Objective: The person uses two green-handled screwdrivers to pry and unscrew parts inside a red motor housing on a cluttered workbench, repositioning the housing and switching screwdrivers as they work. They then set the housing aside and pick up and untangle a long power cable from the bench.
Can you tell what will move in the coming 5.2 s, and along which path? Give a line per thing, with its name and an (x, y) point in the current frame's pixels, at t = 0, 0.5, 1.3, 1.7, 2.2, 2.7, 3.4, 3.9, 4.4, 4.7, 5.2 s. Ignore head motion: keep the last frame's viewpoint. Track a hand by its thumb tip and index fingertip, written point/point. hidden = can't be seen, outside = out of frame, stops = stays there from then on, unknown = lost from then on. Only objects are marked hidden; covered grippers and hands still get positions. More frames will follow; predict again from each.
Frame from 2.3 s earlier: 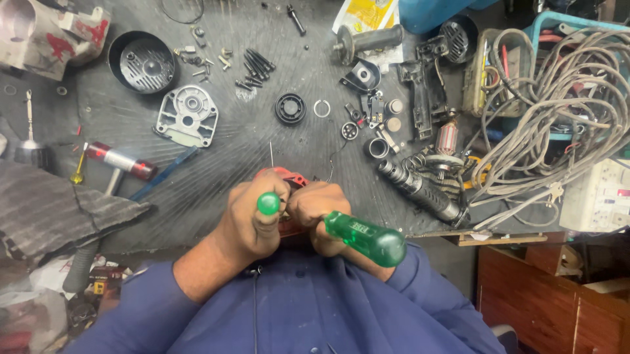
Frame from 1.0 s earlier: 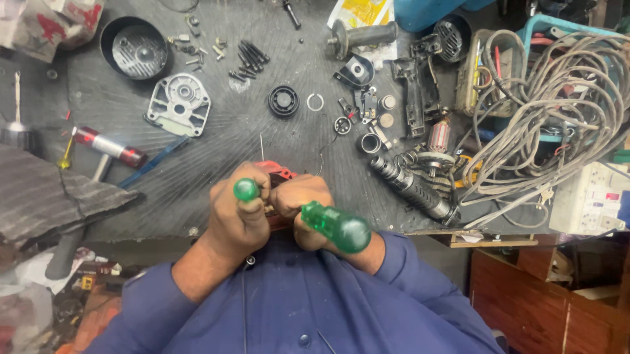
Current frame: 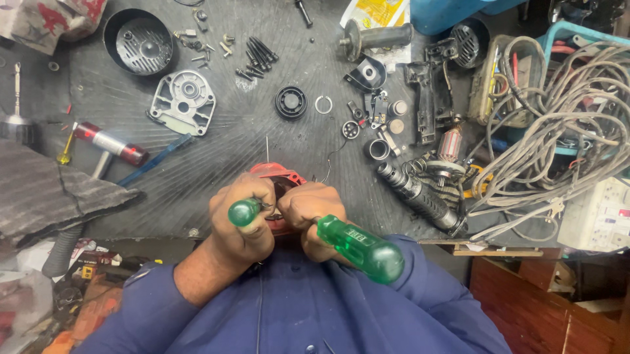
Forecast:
large green-handled screwdriver: (332, 230) (328, 228) (322, 226) (320, 227) (330, 223) (329, 217) (329, 223) (326, 236) (317, 239) (326, 237) (327, 239)
green-handled screwdriver with yellow shaft: (245, 211) (240, 221) (245, 209) (244, 208) (241, 207) (244, 209) (242, 213) (244, 223) (242, 221) (234, 237) (255, 221)
left hand: (262, 220)/(266, 203) (257, 229)/(263, 207) (255, 223)/(263, 205) (251, 225)/(264, 207) (248, 227)/(261, 206) (251, 226)/(263, 207) (247, 233)/(262, 209) (248, 239)/(264, 216) (244, 232)/(259, 218) (241, 254)/(256, 224) (261, 238)/(271, 213)
right hand: (322, 238)/(312, 225) (323, 239)/(309, 224) (315, 237)/(310, 224) (311, 241)/(305, 226) (323, 237)/(312, 222) (320, 234)/(313, 216) (324, 238)/(313, 221) (320, 254)/(307, 231) (307, 254)/(304, 233) (318, 250)/(309, 230) (324, 254)/(312, 231)

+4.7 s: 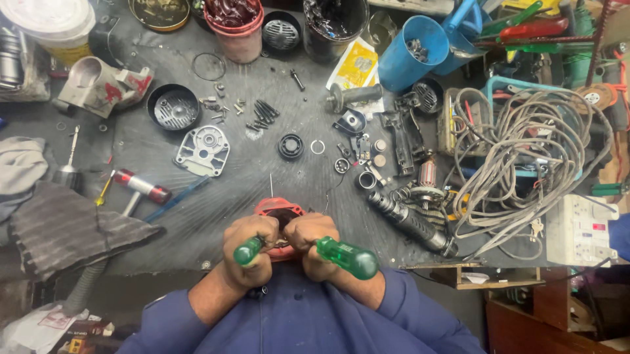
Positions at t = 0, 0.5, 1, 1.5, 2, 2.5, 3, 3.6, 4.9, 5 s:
green-handled screwdriver with yellow shaft: (248, 251) (266, 236) (257, 250) (262, 248) (256, 248) (260, 241) (264, 236) (260, 242) (270, 239) (271, 238)
left hand: (256, 260)/(265, 243) (272, 245)/(279, 232) (269, 253)/(273, 240) (272, 251)/(275, 239) (272, 249)/(272, 240) (271, 245)/(274, 237) (270, 238)/(274, 236) (268, 244)/(275, 236) (274, 241)/(282, 232) (274, 240)/(282, 232)
right hand: (321, 253)/(312, 247) (327, 256)/(315, 248) (326, 252)/(312, 246) (329, 252)/(315, 246) (329, 252)/(312, 246) (329, 251)/(315, 245) (325, 252)/(313, 246) (330, 254)/(316, 250) (328, 248)/(317, 247) (335, 250)/(318, 247)

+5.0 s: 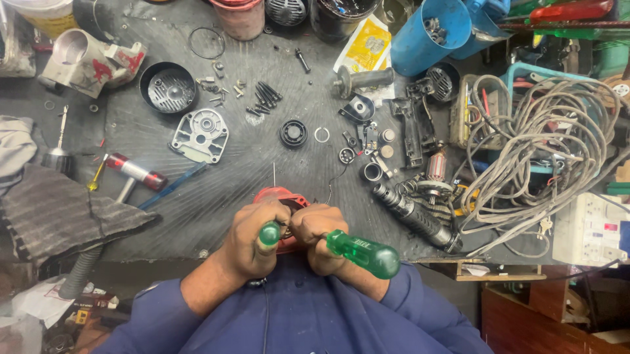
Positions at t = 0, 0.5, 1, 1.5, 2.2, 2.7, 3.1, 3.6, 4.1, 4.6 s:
large green-handled screwdriver: (339, 242) (333, 246) (332, 243) (328, 247) (334, 244) (334, 246) (329, 248) (331, 243) (329, 241) (326, 255)
green-handled screwdriver with yellow shaft: (270, 234) (266, 235) (271, 230) (258, 242) (262, 238) (268, 234) (262, 241) (269, 236) (266, 226) (262, 243)
right hand: (336, 251)/(318, 242) (329, 256)/(316, 244) (325, 253)/(315, 244) (322, 253)/(315, 244) (331, 253)/(315, 242) (331, 251)/(318, 244) (324, 255)/(316, 244) (330, 254)/(316, 242) (323, 245)/(314, 240) (319, 258)/(312, 251)

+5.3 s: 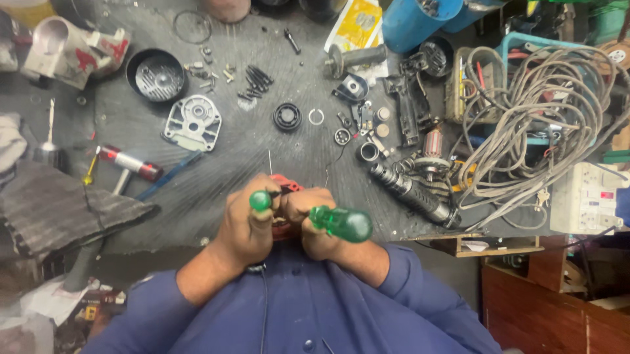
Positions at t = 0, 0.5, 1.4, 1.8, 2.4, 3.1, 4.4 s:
red motor housing: (282, 204) (282, 204) (278, 191) (288, 177) (304, 198) (293, 190) (293, 190)
large green-handled screwdriver: (322, 218) (488, 203) (305, 158) (316, 134) (282, 191) (483, 195) (398, 232)
green-handled screwdriver with yellow shaft: (260, 202) (68, 272) (271, 235) (276, 268) (209, 277) (182, 252) (193, 267)
green-handled screwdriver with thin steel shaft: (270, 164) (270, 164) (277, 256) (280, 250) (247, 272) (219, 233) (229, 250)
left hand: (267, 210)/(277, 196) (137, 267)/(146, 224) (284, 243)/(267, 238) (275, 288)/(273, 281) (212, 289)/(222, 268) (200, 254)/(197, 242) (208, 271)/(207, 260)
right hand: (315, 226)/(308, 221) (434, 213)/(414, 202) (284, 189)/(301, 172) (313, 162)/(318, 154) (305, 186)/(293, 176) (453, 190)/(412, 162) (369, 231)/(340, 220)

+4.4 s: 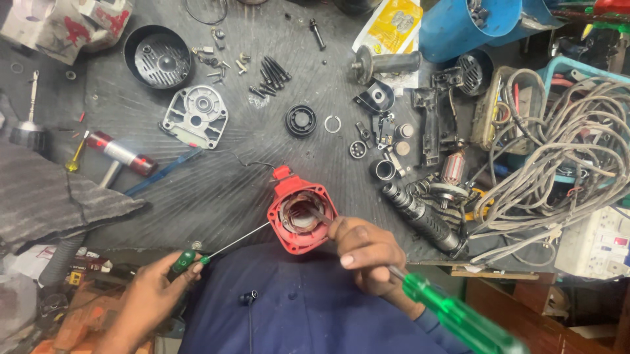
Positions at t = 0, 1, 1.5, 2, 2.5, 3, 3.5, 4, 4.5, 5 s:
red motor housing: (301, 212) (301, 212) (301, 212) (301, 212) (301, 212) (301, 212) (301, 212) (316, 222) (317, 210) (300, 201)
large green-handled screwdriver: (413, 285) (397, 265) (396, 270) (391, 270) (386, 265) (385, 259) (394, 276) (539, 251) (565, 223) (485, 171)
green-handled screwdriver with yellow shaft: (182, 264) (207, 256) (223, 260) (231, 265) (247, 271) (235, 270) (229, 274) (221, 269) stops
green-handled screwdriver with thin steel shaft: (222, 250) (236, 245) (245, 242) (252, 245) (262, 249) (255, 249) (252, 249) stops
left hand: (197, 269)/(197, 256) (221, 263)/(212, 247) (221, 269)/(224, 247) (228, 276)/(230, 252) (245, 284)/(243, 258) (239, 278)/(238, 258) (239, 274)/(239, 252) (237, 272)/(235, 258) stops
right hand: (381, 278)/(349, 258) (365, 264)/(332, 243) (362, 264)/(335, 241) (356, 262)/(336, 234) (350, 258)/(336, 232) (350, 255)/(333, 230) (366, 274)/(341, 246) (521, 246)/(478, 234) (506, 208)/(479, 192) (454, 185)/(436, 170)

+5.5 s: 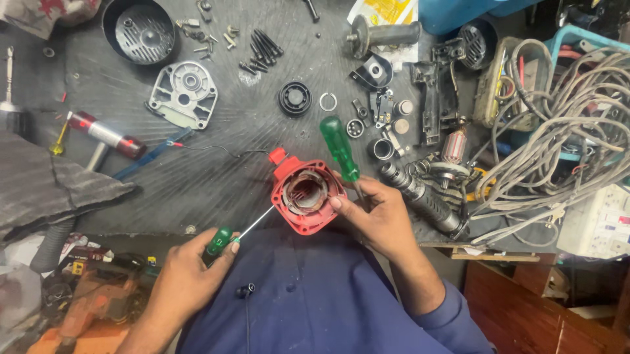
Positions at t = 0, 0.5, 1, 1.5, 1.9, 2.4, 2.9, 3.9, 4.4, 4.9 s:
red motor housing: (306, 194) (306, 196) (306, 196) (303, 193) (303, 193) (294, 212) (298, 204) stops
large green-handled screwdriver: (350, 173) (350, 178) (344, 175) (341, 174) (340, 162) (321, 183) (322, 178) (318, 184) (449, 174) (440, 255)
green-handled screwdriver with yellow shaft: (217, 244) (221, 231) (239, 234) (240, 232) (268, 212) (184, 226) (129, 294) (277, 280) (264, 257) (273, 251)
green-handled screwdriver with thin steel shaft: (247, 229) (246, 222) (261, 219) (256, 226) (315, 141) (308, 145) (298, 151) stops
left hand: (234, 248)/(229, 235) (233, 239)/(225, 225) (235, 246)/(234, 236) (243, 244)/(234, 237) (286, 218)/(274, 209) (224, 239)/(233, 215) (177, 297)/(182, 272) (289, 305)/(286, 282) (291, 269)/(288, 246) (291, 265)/(285, 243)
right hand: (335, 202)/(335, 176) (337, 203)/(335, 176) (334, 195)/(331, 175) (331, 193)/(329, 170) (331, 183)/(321, 162) (318, 200)/(308, 182) (324, 194)/(315, 176) (321, 199)/(311, 186) (439, 182)/(411, 183) (405, 258)/(392, 242)

